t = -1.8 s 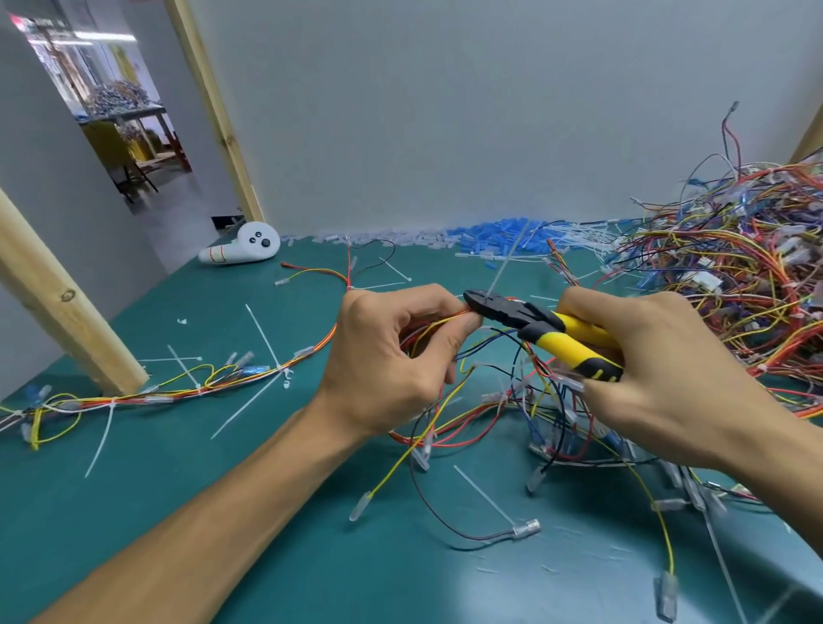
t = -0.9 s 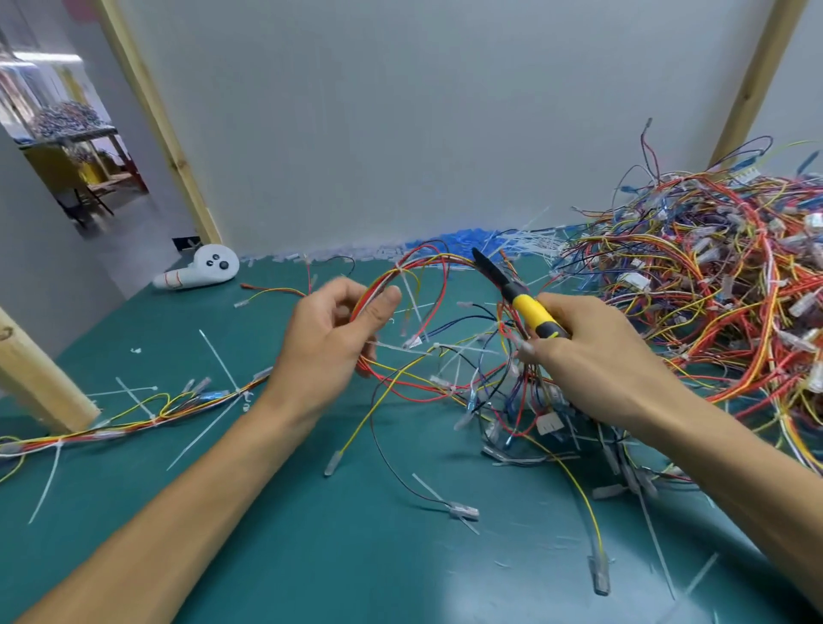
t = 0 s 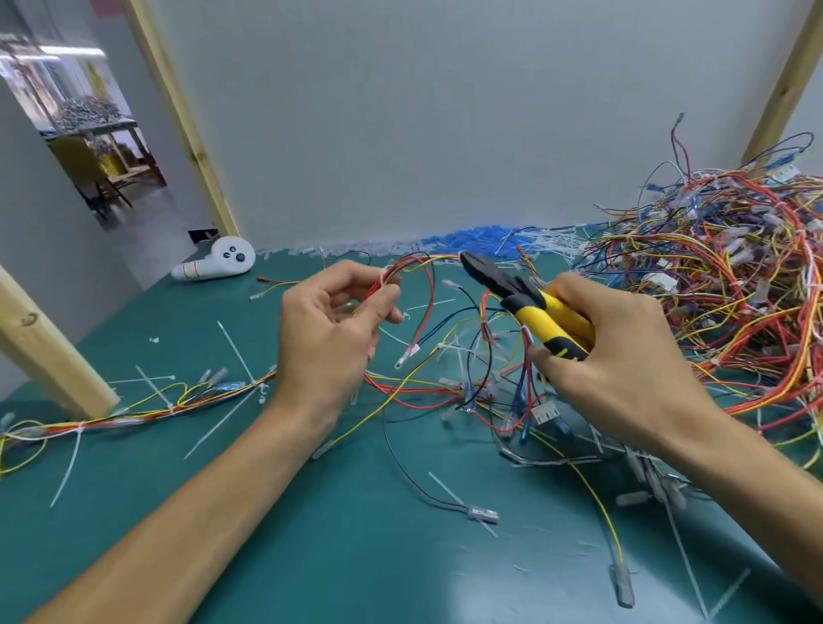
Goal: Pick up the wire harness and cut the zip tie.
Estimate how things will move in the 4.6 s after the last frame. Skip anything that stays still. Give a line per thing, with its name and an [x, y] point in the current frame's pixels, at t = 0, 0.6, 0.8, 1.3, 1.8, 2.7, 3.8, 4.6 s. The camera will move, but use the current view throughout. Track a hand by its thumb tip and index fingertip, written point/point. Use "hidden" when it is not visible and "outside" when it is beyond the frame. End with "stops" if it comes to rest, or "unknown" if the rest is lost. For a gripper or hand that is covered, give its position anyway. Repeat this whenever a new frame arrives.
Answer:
yellow and black cutting pliers: [527, 305] [516, 311] [511, 315] [509, 316] [518, 311] [519, 318] [517, 303] [515, 308]
multicolored wire harness: [444, 347] [440, 352] [447, 365] [452, 363] [448, 357] [453, 358] [443, 360] [439, 360]
left hand: [391, 289]/[393, 288] [402, 278]/[414, 264] [422, 296]/[436, 288] [434, 305]/[441, 312] [420, 303]/[430, 289] [434, 306]/[440, 305] [414, 289]/[427, 293] [415, 295]/[429, 306]
right hand: [530, 347]/[558, 334] [526, 352]/[545, 329] [519, 359]/[536, 320] [500, 377]/[538, 351] [500, 362]/[545, 350] [510, 362]/[553, 357] [505, 339]/[523, 297] [513, 338]/[523, 291]

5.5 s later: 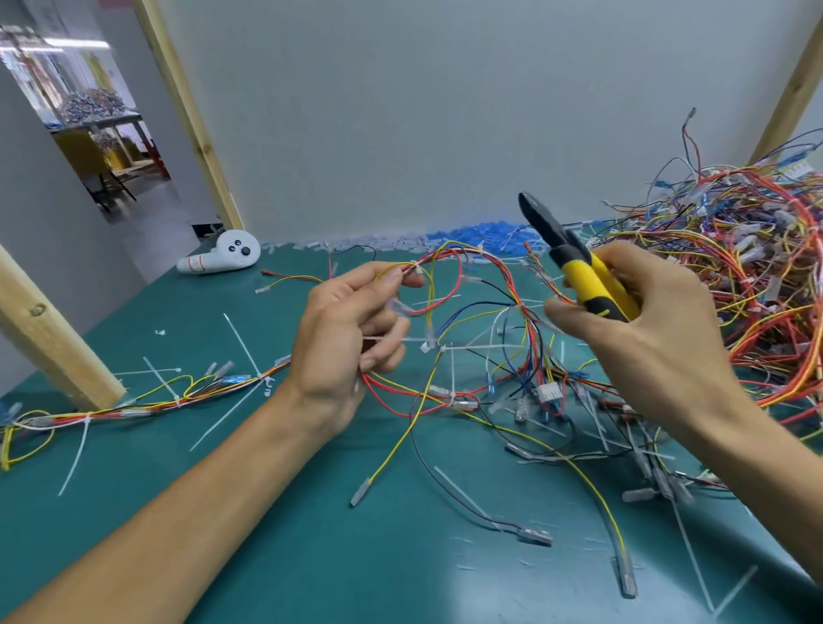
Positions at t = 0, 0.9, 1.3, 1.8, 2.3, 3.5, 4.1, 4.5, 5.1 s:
yellow and black cutting pliers: [577, 262] [551, 319] [535, 333] [532, 324] [536, 316] [569, 297] [534, 299] [505, 333] [498, 337]
multicolored wire harness: [444, 345] [442, 339] [431, 339] [432, 338] [429, 337] [419, 343] [412, 343] [411, 340] [432, 354]
left hand: [403, 276]/[424, 289] [369, 263]/[388, 270] [363, 264]/[383, 271] [362, 265]/[384, 271] [363, 271]/[384, 273] [341, 263]/[363, 266] [350, 264]/[374, 263] [382, 277]/[421, 252] [422, 295]/[434, 255]
right hand: [541, 300]/[584, 300] [572, 356]/[579, 340] [547, 375]/[545, 345] [520, 355]/[544, 354] [521, 340]/[551, 360] [586, 331]/[601, 313] [524, 337]/[543, 320] [503, 364]/[521, 340] [498, 359]/[504, 325]

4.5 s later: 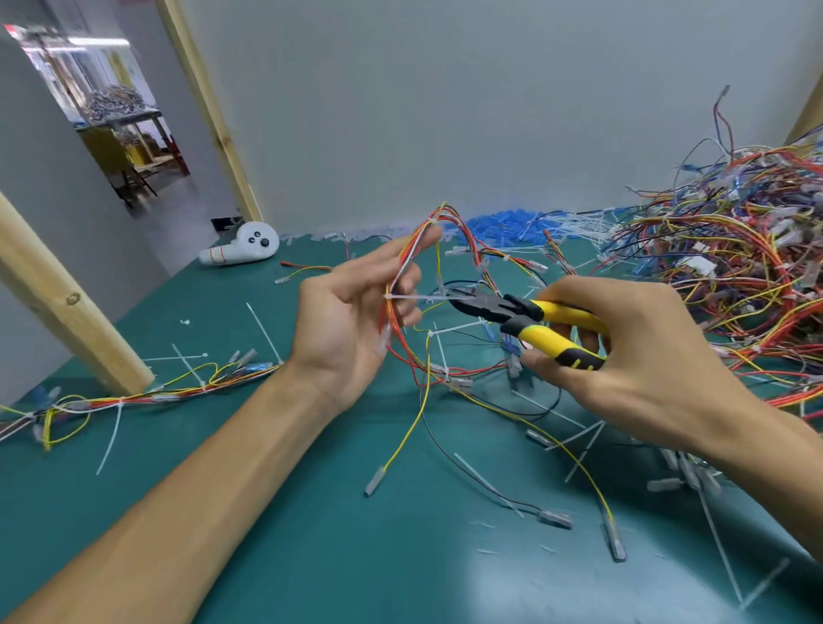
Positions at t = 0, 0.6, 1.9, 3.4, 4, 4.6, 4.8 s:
yellow and black cutting pliers: [526, 320] [520, 324] [515, 325] [532, 337] [524, 363] [527, 334] [546, 298]
multicolored wire harness: [431, 328] [452, 341] [456, 346] [437, 344] [451, 355] [454, 345] [444, 347]
left hand: [402, 265]/[440, 240] [442, 283]/[453, 243] [441, 292]/[440, 268] [414, 318]/[396, 274] [439, 368]/[424, 302] [449, 334]/[435, 290] [430, 332]/[421, 292]
right hand: [524, 352]/[542, 328] [520, 346]/[526, 313] [509, 361]/[541, 372] [525, 364]/[560, 359] [515, 374]/[532, 341] [522, 364]/[552, 384] [538, 331]/[575, 350]

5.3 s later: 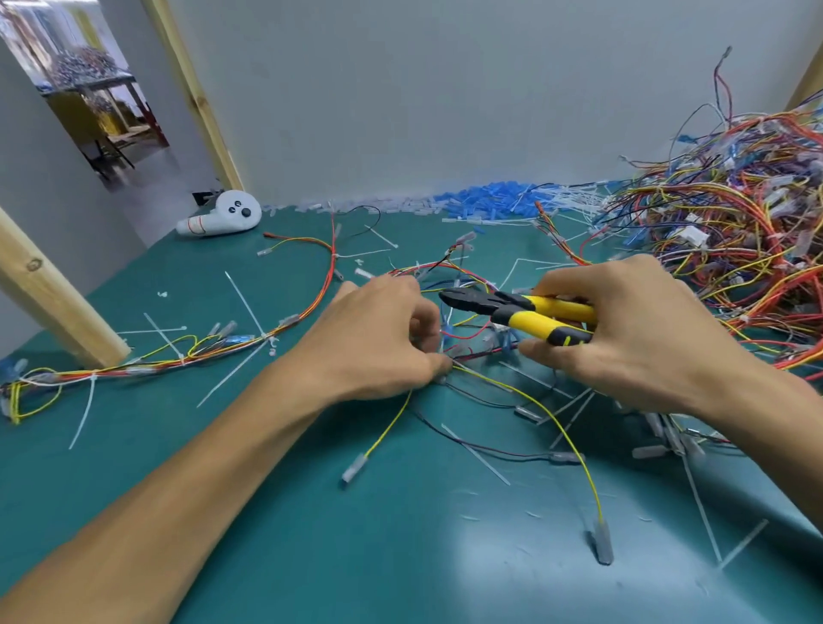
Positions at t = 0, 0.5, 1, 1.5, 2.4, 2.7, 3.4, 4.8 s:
yellow and black cutting pliers: [517, 311] [521, 331] [532, 300] [531, 296] [531, 300] [529, 300] [529, 288] [527, 305]
multicolored wire harness: [450, 350] [450, 325] [452, 293] [455, 285] [464, 339] [468, 345] [464, 345] [449, 315]
left hand: [447, 359]/[424, 352] [448, 328]/[442, 322] [451, 293]/[449, 284] [452, 280]/[450, 276] [468, 333]/[457, 332] [473, 342]/[473, 344] [456, 350]/[469, 323] [443, 278]/[445, 282]
right hand: [516, 343]/[547, 326] [521, 349]/[555, 339] [530, 329]/[554, 320] [534, 318]/[550, 316] [525, 326]/[556, 314] [524, 326]/[554, 312] [520, 312]/[552, 303] [526, 329]/[534, 300]

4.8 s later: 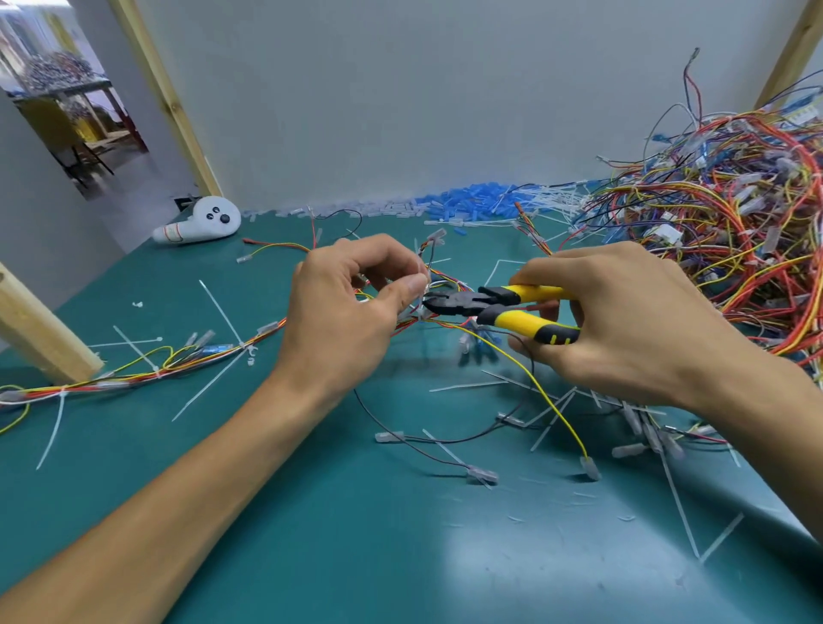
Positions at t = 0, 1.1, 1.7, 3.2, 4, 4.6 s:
yellow and black cutting pliers: [504, 308] [489, 313] [567, 211] [491, 314] [544, 241] [554, 237]
multicolored wire harness: [427, 319] [413, 317] [407, 296] [426, 312] [432, 346] [428, 339]
left hand: [420, 282]/[422, 286] [417, 274]/[415, 277] [400, 255]/[399, 257] [409, 256]/[410, 266] [411, 302]/[414, 277] [397, 314]/[409, 313]
right hand: [504, 332]/[512, 302] [487, 337]/[486, 304] [533, 270]/[543, 243] [507, 348]/[514, 343] [531, 278]/[562, 282] [544, 276]/[559, 290]

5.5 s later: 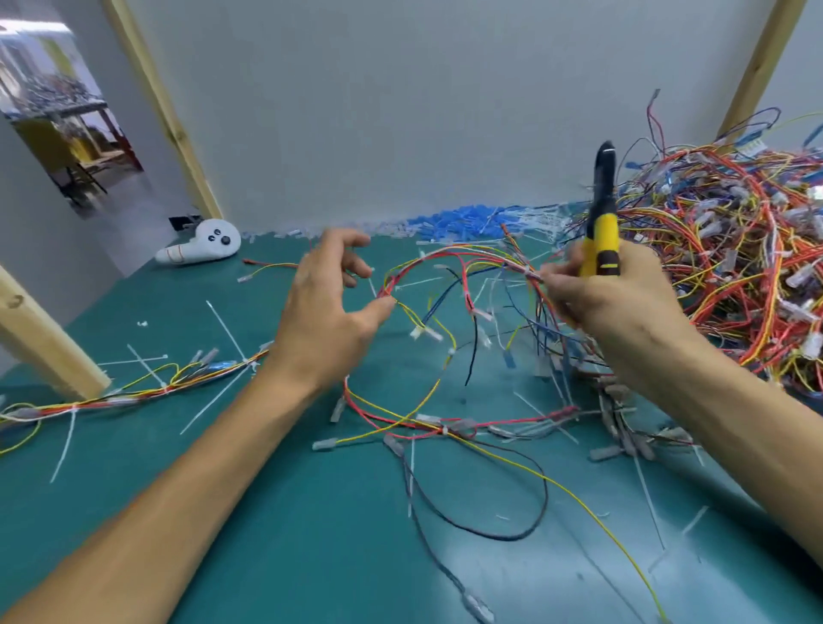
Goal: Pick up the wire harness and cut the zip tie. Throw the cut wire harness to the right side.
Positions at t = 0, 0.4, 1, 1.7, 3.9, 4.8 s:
yellow and black cutting pliers: [604, 221] [689, 221] [667, 228] [575, 236] [528, 270] [598, 265]
multicolored wire harness: [431, 315] [469, 286] [459, 268] [431, 271] hidden hidden
multicolored wire harness: [208, 380] [208, 380] [208, 380] [208, 380] [237, 366] [386, 422]
left hand: [393, 303]/[372, 252] [410, 318]/[412, 322] [365, 256]/[377, 258] [355, 245]/[345, 243] [280, 349]/[267, 335] [516, 358]/[523, 365]
right hand: [541, 282]/[568, 265] [601, 249]/[635, 234] [590, 254]/[601, 237] [522, 295]/[540, 272] [552, 319]/[585, 289] [545, 304]/[541, 280]

